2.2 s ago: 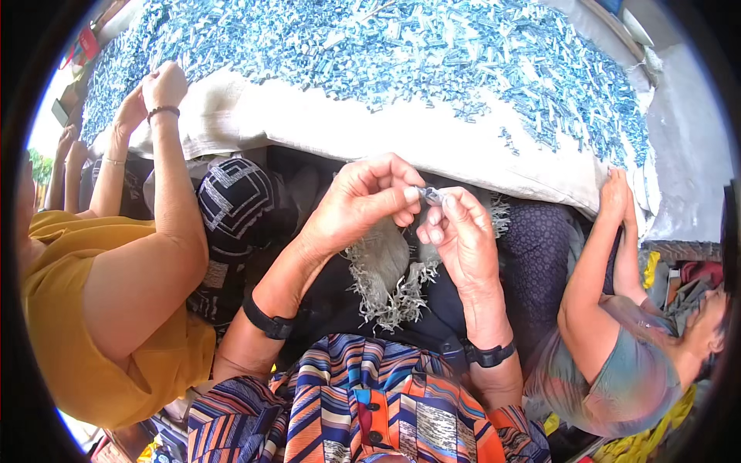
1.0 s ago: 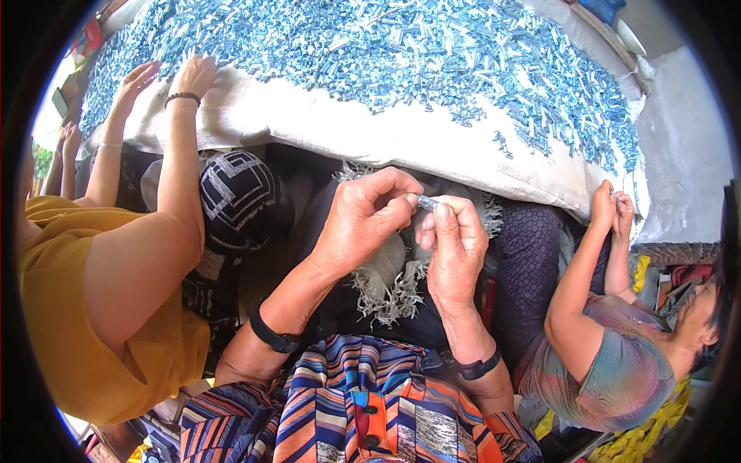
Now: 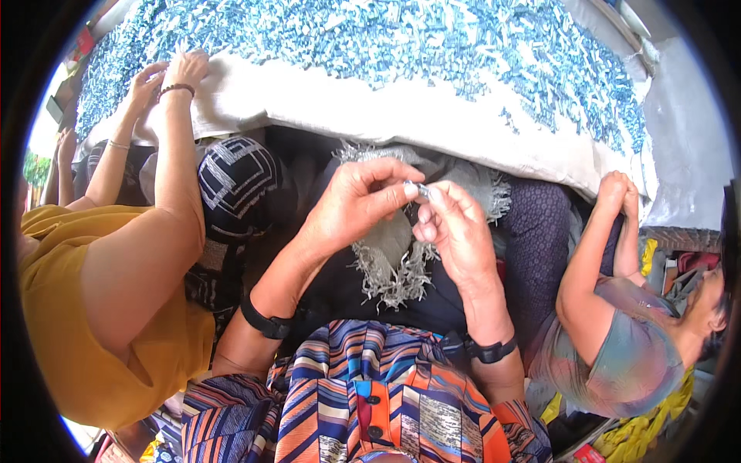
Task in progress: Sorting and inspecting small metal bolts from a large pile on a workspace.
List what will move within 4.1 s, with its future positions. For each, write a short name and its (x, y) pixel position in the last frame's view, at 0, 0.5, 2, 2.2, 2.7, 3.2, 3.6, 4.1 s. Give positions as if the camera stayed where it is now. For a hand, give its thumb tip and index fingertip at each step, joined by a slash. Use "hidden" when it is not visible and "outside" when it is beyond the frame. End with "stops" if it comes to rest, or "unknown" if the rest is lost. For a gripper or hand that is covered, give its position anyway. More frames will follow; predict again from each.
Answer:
silver-blue metal anchor sleeve: (423, 190) (424, 187) (410, 194) (408, 196) (411, 193) (406, 205) (405, 225) hidden
left hand: (416, 192)/(420, 185) (402, 179)/(416, 177) (393, 194)/(394, 193) (390, 196)/(393, 198) (387, 182)/(392, 182) (395, 202)/(392, 202) (400, 221)/(396, 215) (402, 200)/(398, 209)
right hand: (443, 187)/(426, 201) (449, 185)/(426, 200) (419, 199)/(416, 206) (417, 203)/(418, 208) (421, 200)/(417, 205) (416, 206)/(413, 214) (415, 219)/(413, 234) (401, 215)/(409, 220)

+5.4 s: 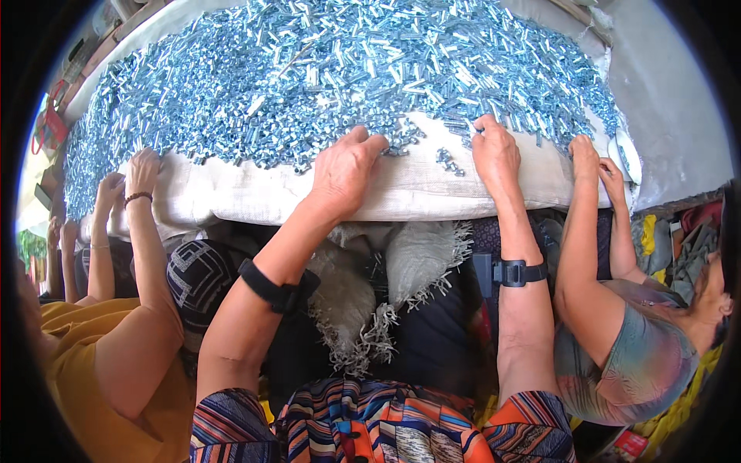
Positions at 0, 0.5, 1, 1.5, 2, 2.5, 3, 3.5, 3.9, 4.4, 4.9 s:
silver-blue metal anchor sleeve: (476, 130) (462, 169) (397, 179) (413, 219) (408, 234) (393, 246) hidden hidden hidden hidden hidden
silver-blue metal anchor sleeve: hidden hidden hidden hidden hidden hidden (483, 149) (459, 156) (423, 202) (399, 225) (393, 242)
small metal cone nut: hidden hidden (381, 172) (389, 216) (397, 233) hidden hidden hidden hidden hidden hidden
left hand: (375, 157)/(378, 148) (381, 147)/(377, 144) (379, 167)/(380, 171) (383, 216)/(386, 210) (392, 233)/(390, 232) (382, 242)/(383, 240) (373, 180)/(368, 176) (394, 155)/(384, 148) (374, 184)/(372, 178) (381, 220)/(384, 221) (380, 239)/(381, 239)
right hand: (480, 135)/(481, 123) (468, 165)/(461, 161) (410, 185)/(409, 173) (430, 211)/(426, 214) (432, 229)/(427, 231) (415, 237)/(404, 249) (482, 151)/(486, 144) (465, 167)/(468, 163) (437, 205)/(434, 203) (418, 225)/(415, 225) (413, 242)/(410, 245)

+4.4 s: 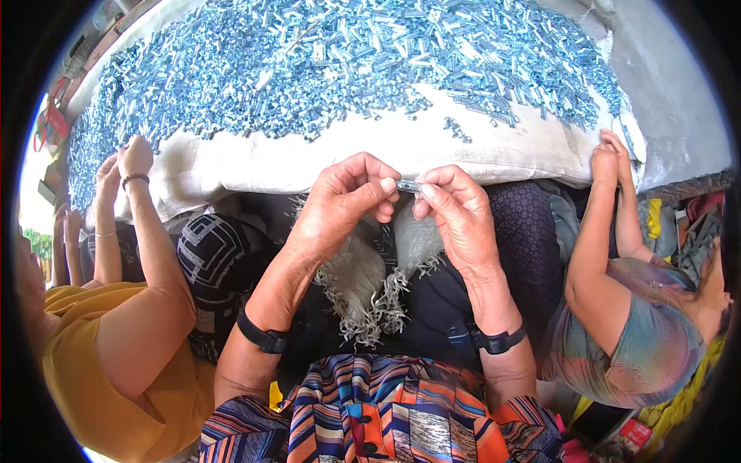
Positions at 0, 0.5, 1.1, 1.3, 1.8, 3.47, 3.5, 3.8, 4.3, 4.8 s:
silver-blue metal anchor sleeve: (409, 186) (403, 204) (398, 215) (398, 232) hidden hidden hidden hidden hidden hidden
silver-blue metal anchor sleeve: hidden hidden hidden hidden hidden (413, 192) (413, 196) (404, 207) hidden hidden
silver-blue metal anchor sleeve: hidden hidden hidden hidden hidden hidden hidden hidden (502, 108) (486, 116)
left hand: (391, 180)/(393, 182) (390, 200)/(391, 201) (384, 208)/(382, 216) (391, 228)/(394, 225) (400, 134)/(391, 131) (398, 192)/(398, 190) (400, 195)/(400, 192) (394, 200)/(397, 203) (391, 172)/(385, 169) (423, 118)/(406, 109)
right hand: (427, 186)/(424, 187) (423, 204)/(419, 208) (413, 214)/(413, 218) (414, 226)/(408, 230) (457, 159)/(455, 162) (434, 187)/(430, 192) (433, 190)/(429, 195) (428, 192)/(419, 211) (502, 112)/(506, 103) (482, 118)/(483, 113)

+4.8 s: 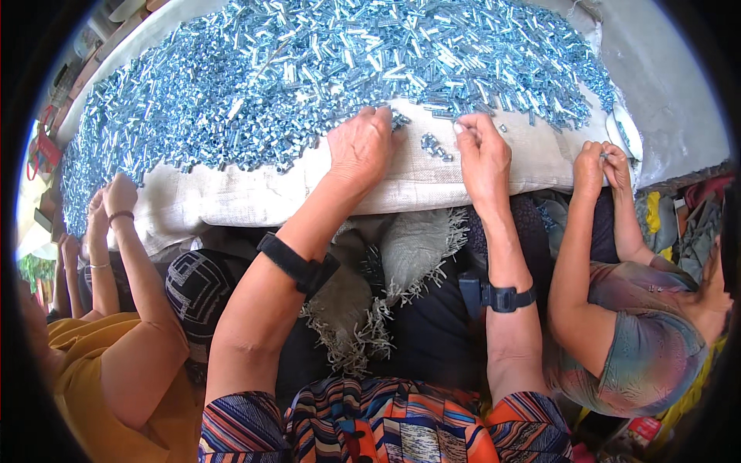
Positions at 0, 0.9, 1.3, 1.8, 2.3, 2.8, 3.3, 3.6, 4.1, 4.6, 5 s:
silver-blue metal anchor sleeve: (465, 128) (387, 214) (404, 221) (394, 219) (384, 246) hidden hidden hidden hidden hidden hidden
silver-blue metal anchor sleeve: hidden hidden hidden hidden hidden (478, 130) (455, 128) (437, 130) (413, 132) (391, 204) (395, 219)
left hand: (398, 136)/(380, 128) (370, 210)/(381, 207) (369, 216)/(376, 212) (378, 227)/(379, 219) (374, 250)/(378, 245) (379, 199)/(372, 196) (421, 151)/(410, 141) (389, 148)/(389, 139) (349, 177)/(353, 172) (365, 199)/(372, 194) (380, 229)/(378, 220)
right hand: (461, 131)/(462, 126) (401, 218)/(396, 216) (422, 210)/(423, 211) (421, 212)/(416, 216) (406, 232)/(400, 243) (485, 134)/(484, 127) (463, 138)/(470, 133) (440, 136)/(448, 133) (429, 147)/(429, 143) (409, 211)/(408, 204) (419, 218)/(412, 217)

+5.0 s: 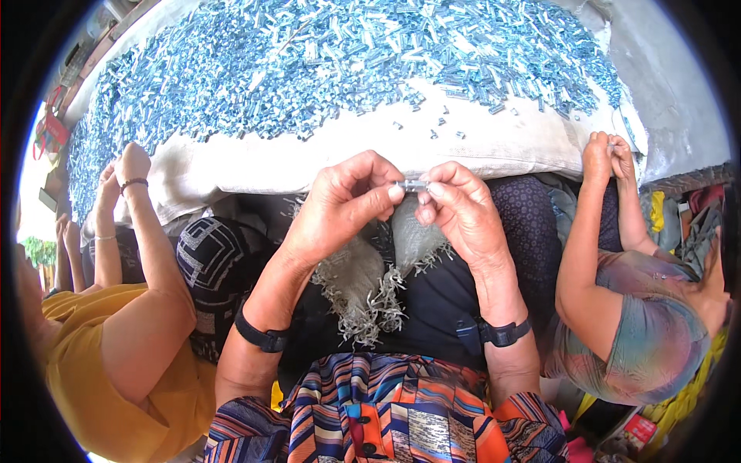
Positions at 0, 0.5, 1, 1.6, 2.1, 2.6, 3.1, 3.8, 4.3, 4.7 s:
silver-blue metal anchor sleeve: (415, 185) (408, 226) hidden hidden hidden hidden hidden hidden hidden hidden
silver-blue metal anchor sleeve: hidden hidden hidden (449, 146) (406, 173) (404, 200) (399, 214) hidden hidden hidden
small metal cone nut: hidden hidden hidden (390, 127) (385, 170) (389, 200) hidden hidden hidden hidden
left hand: (400, 193)/(398, 185) (398, 232)/(400, 224) (394, 195)/(385, 189) (383, 132)/(382, 129) (389, 175)/(390, 167) (391, 207)/(383, 204) (392, 222)/(381, 211) (383, 138)/(387, 130) (411, 116)/(410, 109) (408, 121)/(405, 119)
right hand: (437, 185)/(430, 185) (431, 213)/(420, 222) (488, 114)/(504, 106) (461, 157)/(455, 150) (428, 176)/(420, 172) (424, 202)/(415, 201) (418, 206)/(408, 211) (456, 134)/(454, 134) (454, 93)/(450, 86) (450, 101)/(441, 93)

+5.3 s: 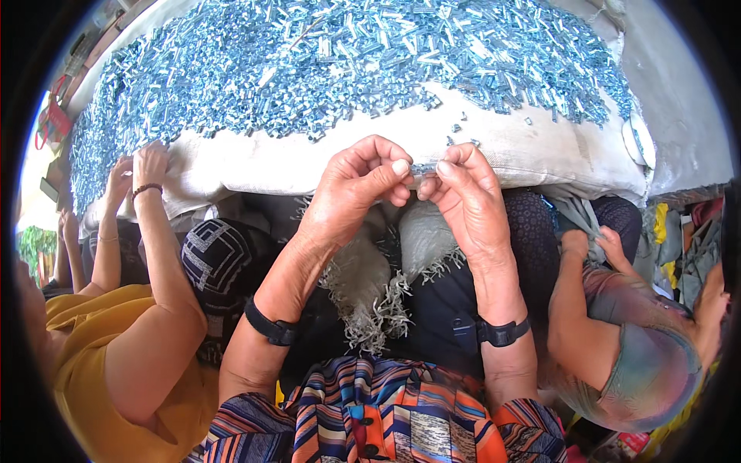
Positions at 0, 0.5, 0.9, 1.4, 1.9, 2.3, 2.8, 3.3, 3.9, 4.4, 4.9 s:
silver-blue metal anchor sleeve: (425, 169) (426, 181) (412, 212) hidden hidden hidden hidden hidden hidden hidden hidden
silver-blue metal anchor sleeve: hidden hidden hidden hidden (474, 88) (470, 138) (428, 170) (419, 178) (404, 217) (403, 195) (390, 237)
left hand: (402, 162)/(405, 164) (401, 173)/(404, 174) (395, 206)/(401, 205) (406, 200)/(393, 197) (448, 141)/(441, 137) (438, 140)/(429, 136) (406, 170)/(414, 169) (397, 172)/(402, 167) (398, 226)/(387, 214) (388, 192)/(390, 194) (373, 231)/(373, 230)
right hand: (446, 163)/(448, 164) (440, 183)/(446, 179) (428, 208)/(431, 207) (481, 106)/(484, 103) (480, 100)/(479, 82) (485, 134)/(484, 135) (450, 171)/(448, 165) (443, 176)/(440, 175) (424, 206)/(421, 214) (417, 197)/(419, 196) (410, 231)/(407, 234)

